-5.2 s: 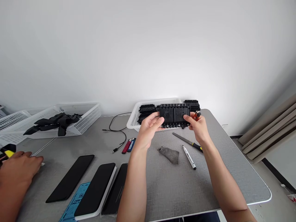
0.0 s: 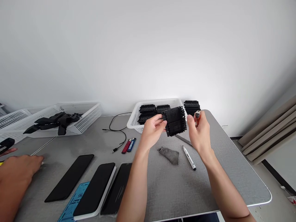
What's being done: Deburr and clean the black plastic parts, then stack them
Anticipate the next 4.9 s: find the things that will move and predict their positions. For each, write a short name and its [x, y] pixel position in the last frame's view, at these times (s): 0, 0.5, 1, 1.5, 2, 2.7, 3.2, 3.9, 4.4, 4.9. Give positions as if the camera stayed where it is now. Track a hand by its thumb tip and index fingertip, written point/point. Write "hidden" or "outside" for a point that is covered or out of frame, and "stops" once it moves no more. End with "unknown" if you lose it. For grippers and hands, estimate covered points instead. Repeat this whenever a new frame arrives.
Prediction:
black ridged plastic part: [175, 121] [175, 119] [177, 120] [175, 120] [168, 112] [174, 113] [172, 111] [179, 116] [180, 116] [173, 112]
orange lighter: [197, 118] [180, 131] [181, 131] [184, 128] [189, 125] [198, 117] [192, 121] [177, 133] [177, 133] [186, 128]
left hand: [169, 121]/[167, 116] [171, 124]/[173, 118] [173, 126]/[176, 120] [171, 124]/[172, 119] [162, 115]/[159, 110] [166, 118]/[166, 117] [165, 118]/[163, 114] [169, 123]/[168, 117] [169, 123]/[169, 117] [164, 120]/[162, 115]
right hand: [188, 117]/[192, 121] [177, 124]/[179, 131] [178, 125]/[179, 130] [183, 118]/[183, 126] [187, 113]/[187, 121] [188, 116]/[196, 117] [193, 115]/[190, 123] [175, 126]/[177, 133] [175, 126]/[177, 132] [184, 119]/[186, 127]

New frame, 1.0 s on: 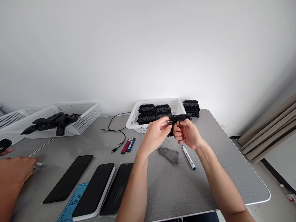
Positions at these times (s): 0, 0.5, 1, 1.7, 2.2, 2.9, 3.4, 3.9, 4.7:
black ridged plastic part: [178, 120] [176, 120] [169, 112] [175, 112] [172, 111] [179, 116] [180, 116] [173, 112] [167, 110]
orange lighter: [181, 131] [185, 128] [190, 125] [199, 117] [194, 121] [177, 133] [178, 133] [187, 128] [184, 128]
left hand: [173, 126]/[176, 120] [172, 124]/[173, 119] [163, 115]/[159, 110] [167, 118]/[166, 117] [166, 118]/[163, 114] [169, 123]/[169, 117] [170, 123]/[169, 117] [164, 120]/[163, 115] [161, 119]/[157, 113]
right hand: [179, 125]/[180, 130] [184, 118]/[183, 126] [187, 113]/[188, 121] [189, 115]/[197, 117] [194, 115]/[191, 123] [176, 126]/[178, 133] [175, 126]/[177, 132] [185, 119]/[187, 127] [183, 120]/[182, 126]

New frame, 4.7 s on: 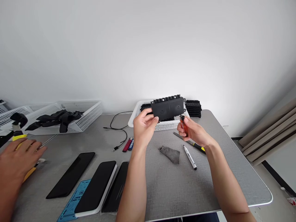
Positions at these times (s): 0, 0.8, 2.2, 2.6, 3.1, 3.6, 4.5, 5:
black ridged plastic part: [167, 109] [169, 112] [168, 115] [166, 114] [165, 111] [165, 112] [165, 116] [165, 117]
orange lighter: [185, 126] [171, 142] [174, 142] stops
metal file with black and yellow handle: [192, 143] [192, 143] [192, 143] [199, 139] [202, 113] [183, 98] [169, 117] [173, 116]
left hand: [161, 117]/[158, 111] [157, 118]/[153, 116] [160, 117]/[158, 117] [157, 117]/[156, 116] [156, 115]/[153, 115] [156, 116]/[154, 115] [158, 118]/[158, 117] [158, 119]/[158, 118]
right hand: [183, 119]/[182, 125] [172, 141]/[171, 140] [197, 145]/[195, 143] [205, 143]/[206, 148] [205, 125]/[202, 129] [188, 111]/[186, 118] [181, 122]/[189, 129] [182, 121]/[191, 128]

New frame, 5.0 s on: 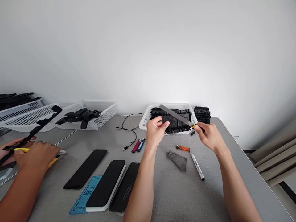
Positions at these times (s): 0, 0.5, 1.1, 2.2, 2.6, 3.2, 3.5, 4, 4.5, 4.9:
black ridged plastic part: [176, 121] [176, 121] [175, 122] [174, 122] [175, 122] [176, 124] [175, 123] [176, 124] [185, 129] [183, 125]
metal file with black and yellow handle: [185, 120] [187, 119] [184, 121] [189, 118] [188, 118] [181, 123] [191, 118] [194, 116] [202, 105] [201, 109]
left hand: [170, 122]/[169, 121] [170, 123]/[169, 121] [170, 123]/[167, 122] [170, 122]/[166, 120] [171, 123]/[167, 120] [171, 123]/[168, 121] [170, 123]/[167, 121] [169, 124]/[168, 123] [179, 128]/[177, 128] [177, 125]/[174, 122]
right hand: [194, 126]/[202, 134] [195, 126]/[203, 134] [196, 127]/[204, 134] [202, 124]/[209, 133] [200, 125]/[207, 134] [194, 128]/[202, 136] [199, 125]/[208, 134] [203, 122]/[209, 131] [193, 120]/[203, 126] [199, 119]/[202, 127]

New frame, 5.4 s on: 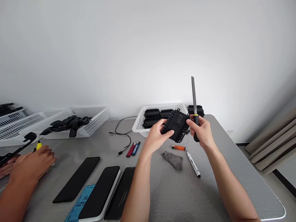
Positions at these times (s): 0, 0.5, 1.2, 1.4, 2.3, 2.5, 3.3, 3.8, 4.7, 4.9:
black ridged plastic part: [176, 125] [172, 130] [168, 129] [167, 129] [166, 128] [165, 128] [166, 127] [169, 127] [173, 125] [171, 123]
metal file with black and yellow handle: [195, 109] [183, 110] [169, 125] [170, 125] [173, 121] [169, 123] [178, 114] [191, 111] [187, 109] [177, 119]
right hand: [187, 120]/[189, 118] [185, 121]/[184, 126] [175, 130]/[179, 141] [175, 130]/[177, 140] [177, 128]/[182, 138] [175, 130]/[182, 140] [178, 125]/[182, 131] [181, 124]/[188, 123] [192, 118]/[192, 125] [185, 124]/[189, 131]

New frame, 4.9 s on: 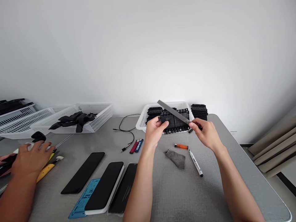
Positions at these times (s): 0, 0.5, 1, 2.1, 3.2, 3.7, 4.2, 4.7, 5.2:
black ridged plastic part: [175, 121] [176, 122] [175, 122] [176, 123] [172, 121] [175, 122] [181, 125] [178, 123] [182, 132]
metal file with black and yellow handle: [181, 117] [180, 121] [187, 117] [185, 120] [194, 113] [199, 105] [198, 105] [197, 112] [196, 110]
left hand: [171, 122]/[169, 119] [170, 122]/[168, 120] [169, 122]/[168, 119] [172, 123]/[170, 120] [168, 122]/[165, 118] [170, 123]/[168, 120] [176, 125]/[173, 122] [176, 121]/[172, 117] [183, 130]/[183, 124]
right hand: [190, 123]/[193, 130] [188, 124]/[196, 131] [192, 121]/[200, 129] [192, 122]/[200, 130] [200, 118]/[207, 127] [204, 113]/[206, 124] [196, 116]/[201, 119] [190, 122]/[194, 120] [190, 123]/[192, 120]

